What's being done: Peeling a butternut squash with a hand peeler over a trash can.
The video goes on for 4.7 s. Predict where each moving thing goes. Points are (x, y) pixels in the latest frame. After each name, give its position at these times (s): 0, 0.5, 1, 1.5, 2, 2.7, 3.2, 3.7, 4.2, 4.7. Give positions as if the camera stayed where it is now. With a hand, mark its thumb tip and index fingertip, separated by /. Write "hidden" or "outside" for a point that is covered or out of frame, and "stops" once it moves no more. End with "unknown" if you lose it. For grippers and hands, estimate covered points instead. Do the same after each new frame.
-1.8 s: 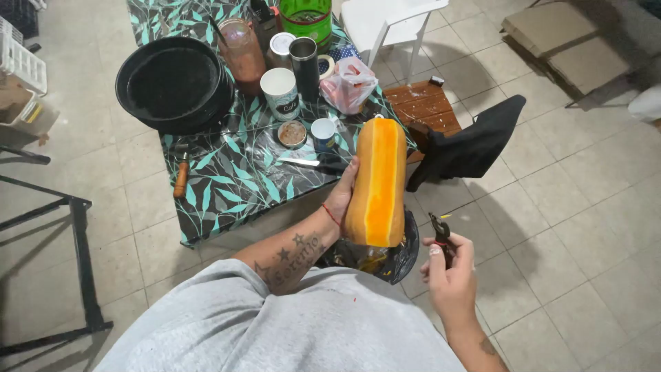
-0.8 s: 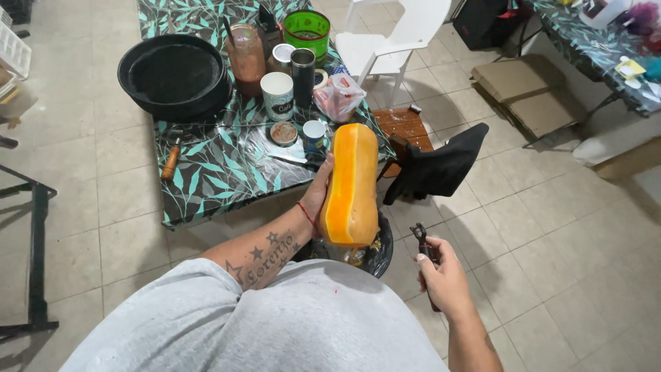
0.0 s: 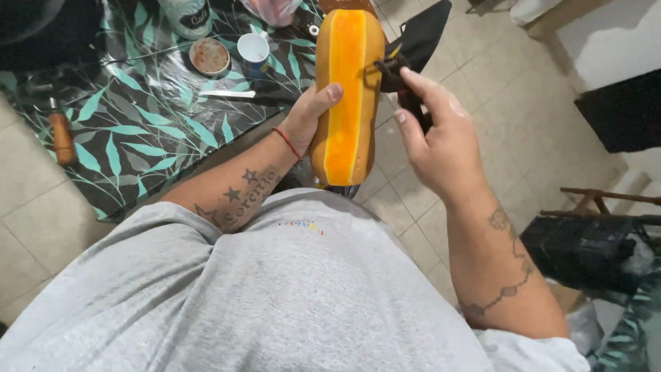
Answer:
butternut squash: (348, 98) (351, 117) (350, 117) (348, 111) (335, 109) (333, 122) (360, 139) (327, 104) (357, 127) (356, 126)
black hand peeler: (401, 85) (397, 64) (392, 56) (389, 72) (354, 143) (379, 206) (418, 109) (359, 175) (405, 93) (370, 184)
left hand: (336, 88)/(362, 84) (350, 121)/(369, 85) (349, 114)/(369, 84) (350, 104)/(363, 87) (330, 82)/(343, 75) (331, 90)/(346, 86) (357, 142)/(377, 122) (319, 76)/(344, 74) (356, 127)/(375, 102) (357, 110)/(371, 103)
right hand: (401, 115)/(407, 74) (404, 85)/(402, 52) (387, 114)/(405, 55) (381, 118)/(400, 82) (357, 170)/(362, 152) (373, 220)/(386, 205) (414, 122)/(422, 104) (367, 185)/(371, 165) (403, 113)/(411, 97) (367, 202)/(372, 185)

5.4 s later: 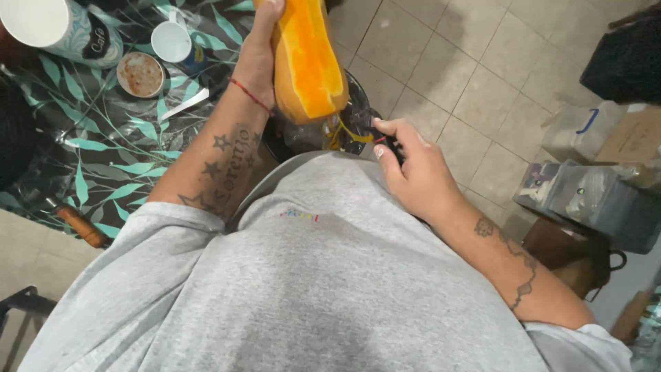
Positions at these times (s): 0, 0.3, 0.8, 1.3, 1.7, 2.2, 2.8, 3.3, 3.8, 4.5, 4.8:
butternut squash: (306, 46) (315, 51) (312, 52) (305, 53) (312, 42) (291, 45) (304, 56) (315, 65) (312, 66) (297, 46) (300, 48)
black hand peeler: (381, 136) (359, 94) (372, 141) (357, 95) (375, 134) (396, 112) (368, 29) outside outside (334, 73) (348, 137)
left hand: (275, 1)/(309, 4) (283, 8)/(319, 11) (278, 10)/(308, 15) (272, 6)/(307, 9) outside outside (276, 50)/(330, 34) (310, 81)/(330, 21) (311, 77)/(325, 23) (287, 36)/(301, 6) (275, 13)/(296, 3)
right hand: (379, 148)/(378, 124) (366, 116)/(366, 90) (375, 154)/(372, 136) (362, 119)/(360, 94) (376, 148)/(373, 127) (390, 119)/(391, 96) (371, 50)/(374, 19) (359, 59)/outside (354, 55)/outside (354, 96)/(353, 79) (363, 158)/(359, 143)

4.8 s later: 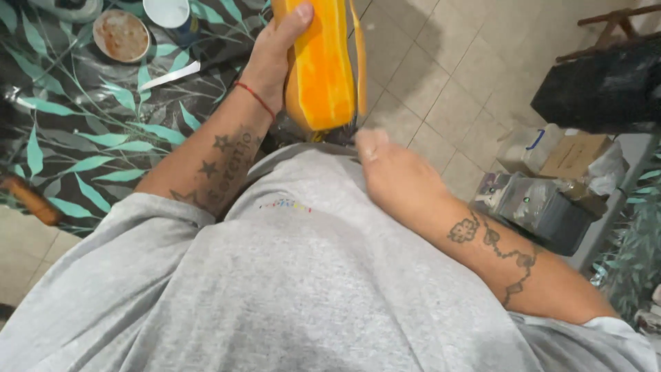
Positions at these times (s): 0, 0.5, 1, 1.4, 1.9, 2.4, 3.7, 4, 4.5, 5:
butternut squash: (318, 50) (331, 60) (335, 63) (322, 59) (332, 61) (333, 57) (319, 59) (323, 61) (327, 70) (320, 72)
black hand peeler: (356, 142) (405, 54) (360, 36) (369, 158) (382, 106) (379, 71) (410, 119) (407, 111) outside (349, 18)
left hand: (301, 13)/(318, 6) (312, 41)/(352, 33) (323, 37)/(349, 22) (299, 16)/(326, 21) (307, 14)/(334, 15) (299, 9)/(329, 14) (273, 22)/(320, 9) (298, 54)/(342, 44) (331, 82)/(338, 36) (318, 62)/(332, 40)
right hand: (369, 164)/(366, 149) (408, 77)/(418, 54) (381, 63)/(384, 52) (383, 175)/(386, 169) (393, 127)/(397, 100) (381, 97)/(397, 86) (404, 136)/(403, 107) (404, 123)/(416, 103) (372, 55)/outside (357, 70)/(372, 5)

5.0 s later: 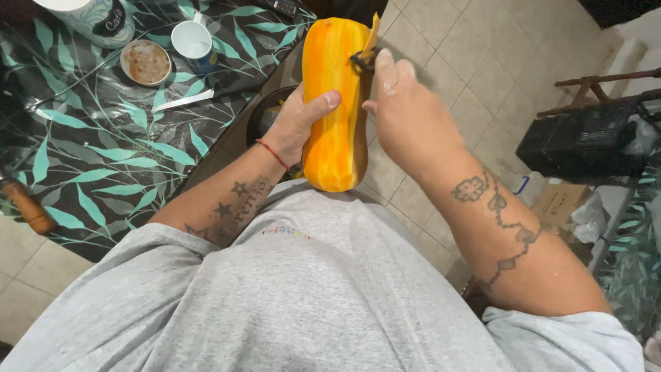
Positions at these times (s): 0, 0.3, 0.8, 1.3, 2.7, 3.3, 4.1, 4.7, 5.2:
butternut squash: (335, 104) (325, 99) (334, 118) (329, 114) (336, 112) (326, 107) (341, 124) (343, 123) (329, 105)
black hand peeler: (366, 61) (352, 143) (362, 150) (387, 158) (360, 131) (395, 170) (389, 77) (384, 85) (362, 188)
left hand: (334, 97)/(347, 77) (321, 89)/(333, 67) (323, 77)/(339, 77) (320, 81)/(340, 74) (333, 82)/(342, 71) (303, 69)/(336, 67) (330, 120)/(356, 108) (335, 108)/(356, 103) (310, 62)/(333, 64)
right hand: (369, 106)/(386, 52) (374, 173)/(371, 135) (385, 183)/(380, 144) (392, 179)/(395, 142) (367, 158)/(369, 135) (392, 183)/(394, 163) (388, 101)/(400, 73) (375, 127)/(393, 101) (362, 208)/(370, 197)

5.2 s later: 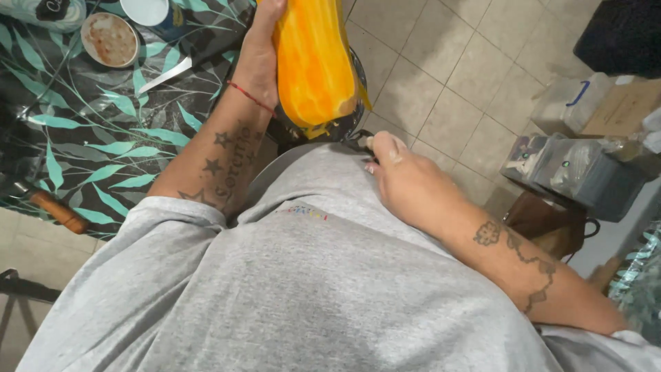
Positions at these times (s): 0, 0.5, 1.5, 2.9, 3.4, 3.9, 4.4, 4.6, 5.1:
butternut squash: (312, 52) (340, 60) (320, 57) (316, 42) (315, 47) (304, 40) (312, 39) (318, 47) (306, 52)
black hand peeler: (365, 145) outside (373, 103) (391, 80) (384, 70) (411, 91) (395, 106) (386, 106) (400, 109)
left hand: (276, 1)/outside (324, 46)/(354, 24) (287, 7)/(320, 8) outside (275, 5)/(314, 2) outside (243, 7)/outside (255, 5)/outside outside
right hand: (368, 167)/(376, 153) (400, 15)/outside (385, 123)/(387, 91) (377, 111)/(409, 70) (379, 97)/(408, 58) (389, 108)/(411, 90) (404, 118)/(390, 115) (393, 115)/(402, 123) (409, 115)/(417, 119)

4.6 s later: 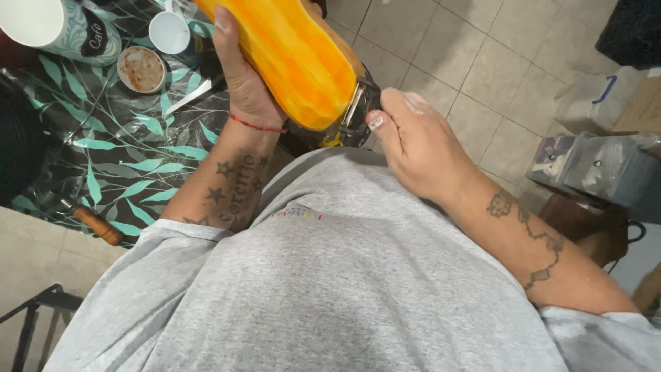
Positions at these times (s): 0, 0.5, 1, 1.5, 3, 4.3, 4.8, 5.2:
butternut squash: (288, 54) (277, 60) (273, 56) (294, 39) (242, 41) (251, 59) (241, 55) (241, 46)
black hand peeler: (365, 105) (385, 106) (404, 97) (364, 86) outside (291, 80) (321, 59) outside
left hand: (216, 21)/(282, 4) (193, 15)/(277, 2) (192, 18)/outside (242, 9)/(314, 11) (246, 42)/(237, 4) (225, 25)/(237, 16) (216, 22)/(229, 9) (229, 32)/(234, 10)
right hand: (372, 114)/(384, 121) (393, 112)/(404, 114) (418, 70)/(388, 82) (380, 104)/(348, 75) outside (313, 100)/(313, 77) (329, 77)/(323, 50) outside

